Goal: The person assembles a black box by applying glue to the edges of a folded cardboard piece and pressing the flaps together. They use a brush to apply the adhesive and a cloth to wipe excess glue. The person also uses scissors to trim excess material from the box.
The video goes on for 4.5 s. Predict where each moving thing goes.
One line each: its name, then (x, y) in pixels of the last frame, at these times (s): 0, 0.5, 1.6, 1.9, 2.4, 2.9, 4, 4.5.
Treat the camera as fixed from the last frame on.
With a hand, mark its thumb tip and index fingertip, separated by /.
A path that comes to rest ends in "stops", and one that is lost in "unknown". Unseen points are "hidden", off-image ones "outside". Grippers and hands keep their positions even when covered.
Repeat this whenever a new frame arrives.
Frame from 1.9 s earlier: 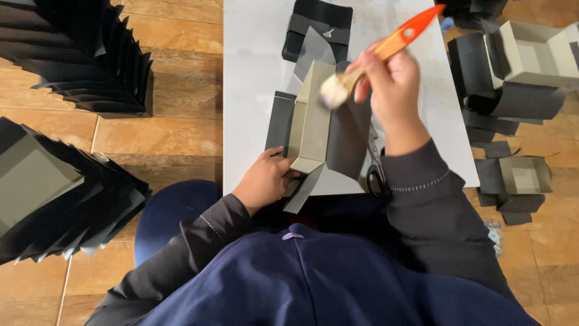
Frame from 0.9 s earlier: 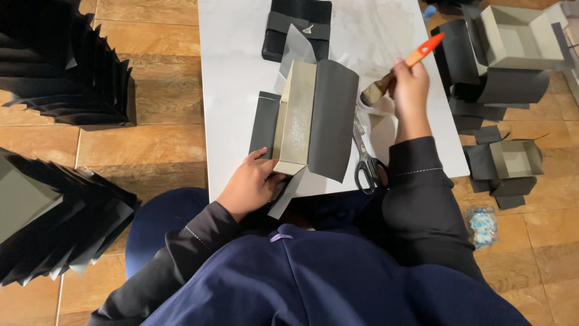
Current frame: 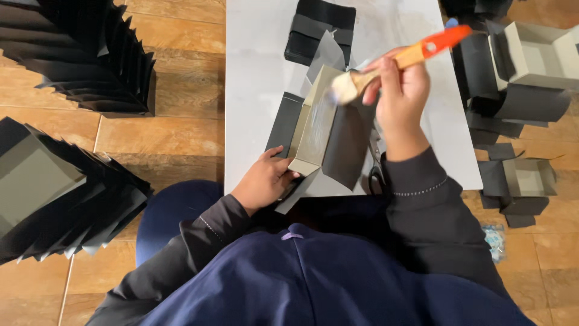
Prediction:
glue brush with orange handle: (396, 62) (379, 82) (388, 24) (361, 36) (381, 115) (384, 126) (364, 165) (381, 127)
right hand: (389, 57)/(385, 59) (373, 84)/(364, 91) (393, 5)/(385, 17) (365, 11)/(361, 24) (354, 120)/(349, 124) (344, 119)/(341, 113) (341, 164)/(341, 153) (359, 136)/(348, 143)

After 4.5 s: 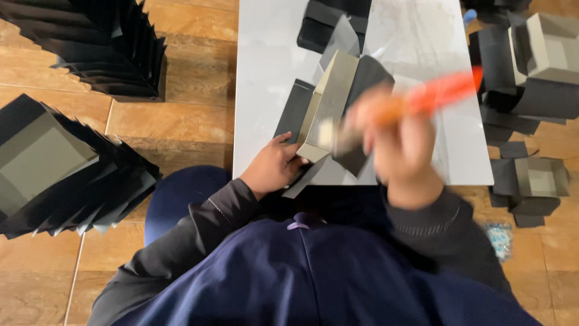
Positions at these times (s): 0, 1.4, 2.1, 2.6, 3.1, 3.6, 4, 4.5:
glue brush with orange handle: (396, 109) (381, 139) (416, 6) (361, 141) (433, 111) (426, 116) stops
right hand: (374, 117)/(361, 125) (377, 141)/(358, 141) (408, 5)/(405, 11) (343, 142)/(347, 155) (433, 115)/(434, 120) (370, 110)/(372, 103) (355, 99)/(360, 91) (348, 87)/(356, 80)

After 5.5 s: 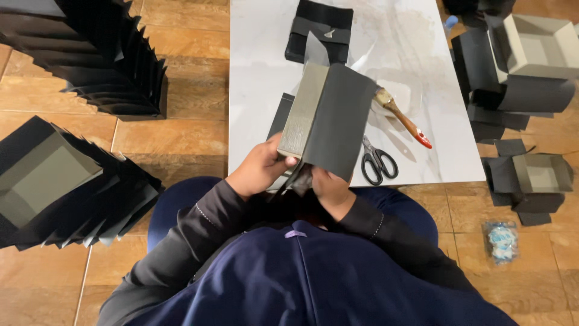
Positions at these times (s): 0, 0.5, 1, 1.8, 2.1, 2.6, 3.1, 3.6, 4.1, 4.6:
cardboard box with black paper cover: (318, 118) (295, 107) (295, 108) (297, 112) (293, 113) (293, 112) (293, 113) (296, 111) stops
crumpled stained cloth: (303, 178) (317, 110) (306, 124) (299, 133) (318, 72) (322, 55) (304, 64) (274, 107) (264, 131) (259, 130)
left hand: (296, 160)/(300, 140) (294, 167)/(298, 155) (295, 164)/(298, 151) (298, 167)/(298, 160) (295, 166)/(292, 168) (298, 166)/(298, 157) stops
right hand: (319, 163)/(326, 153) (321, 121)/(315, 119) (309, 135)/(310, 143) (314, 147)/(302, 147) (334, 84)/(321, 90) (336, 70)/(323, 69) (324, 76)/(315, 80) (302, 115)/(292, 116) (299, 140)/(285, 144) (293, 134)/(280, 139)

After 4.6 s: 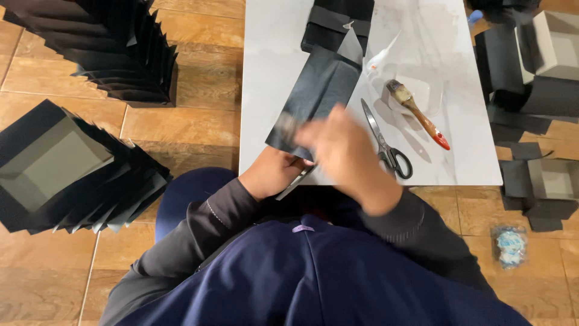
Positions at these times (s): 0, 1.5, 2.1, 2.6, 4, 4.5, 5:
crumpled stained cloth: (289, 129) (371, 116) (378, 119) stops
small dark gray scraper card: (355, 135) (355, 135) (342, 135) (331, 135) (310, 143) (311, 148) (346, 99)
right hand: (313, 130)/(299, 135) (381, 125)/(366, 112) (374, 109)/(366, 111) (323, 138)/(328, 127) (311, 138)/(311, 126) (327, 161)/(316, 148) (352, 112)/(347, 103)

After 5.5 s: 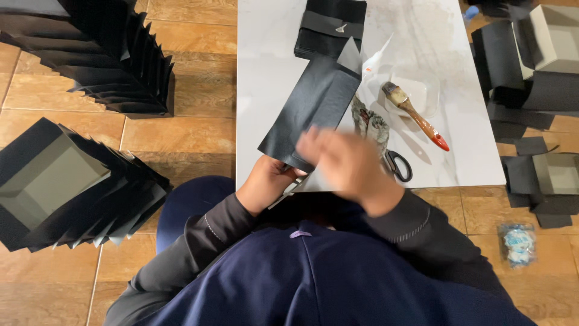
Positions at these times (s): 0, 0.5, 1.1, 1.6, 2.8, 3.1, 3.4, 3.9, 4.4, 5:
small dark gray scraper card: hidden hidden hidden hidden (326, 113) (326, 102) (327, 98) (328, 111) (343, 78) (300, 131)
right hand: (310, 145)/(305, 141) (319, 138)/(312, 140) (340, 112)/(335, 106) (305, 140)/(306, 132) (332, 121)/(328, 120) (334, 111)/(326, 107) (336, 105)/(327, 101) (337, 118)/(328, 114) (356, 72)/(352, 62) (314, 126)/(308, 117)

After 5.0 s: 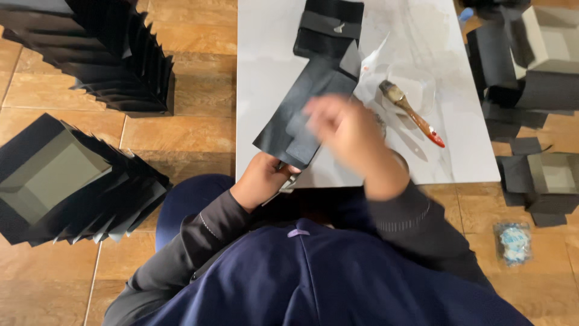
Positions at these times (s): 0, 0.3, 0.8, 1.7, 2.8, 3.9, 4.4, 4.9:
cardboard box with black paper cover: (307, 112) (307, 110) (306, 113) (303, 149) (299, 137) (300, 144) (257, 86) (276, 97)
black-handled scissors: (390, 158) (390, 158) (390, 158) (390, 158) (390, 158) (402, 175) (367, 180) (351, 189)
small dark gray scraper card: (299, 126) (310, 128) hidden hidden hidden hidden (338, 123) (338, 123)
left hand: (296, 169)/(297, 159) (296, 168)/(298, 158) (295, 170)/(297, 160) (279, 191)/(281, 189) (252, 166)/(216, 123) (249, 159)/(226, 121) (215, 117)/(181, 93) (221, 115)/(187, 95)
right hand: (313, 121)/(307, 112) (317, 129)/(314, 117) (336, 108)/(335, 102) (372, 111)/(369, 108) (337, 130)/(346, 145) (406, 181)/(396, 182) (375, 212)/(360, 208) (359, 228)/(346, 210)

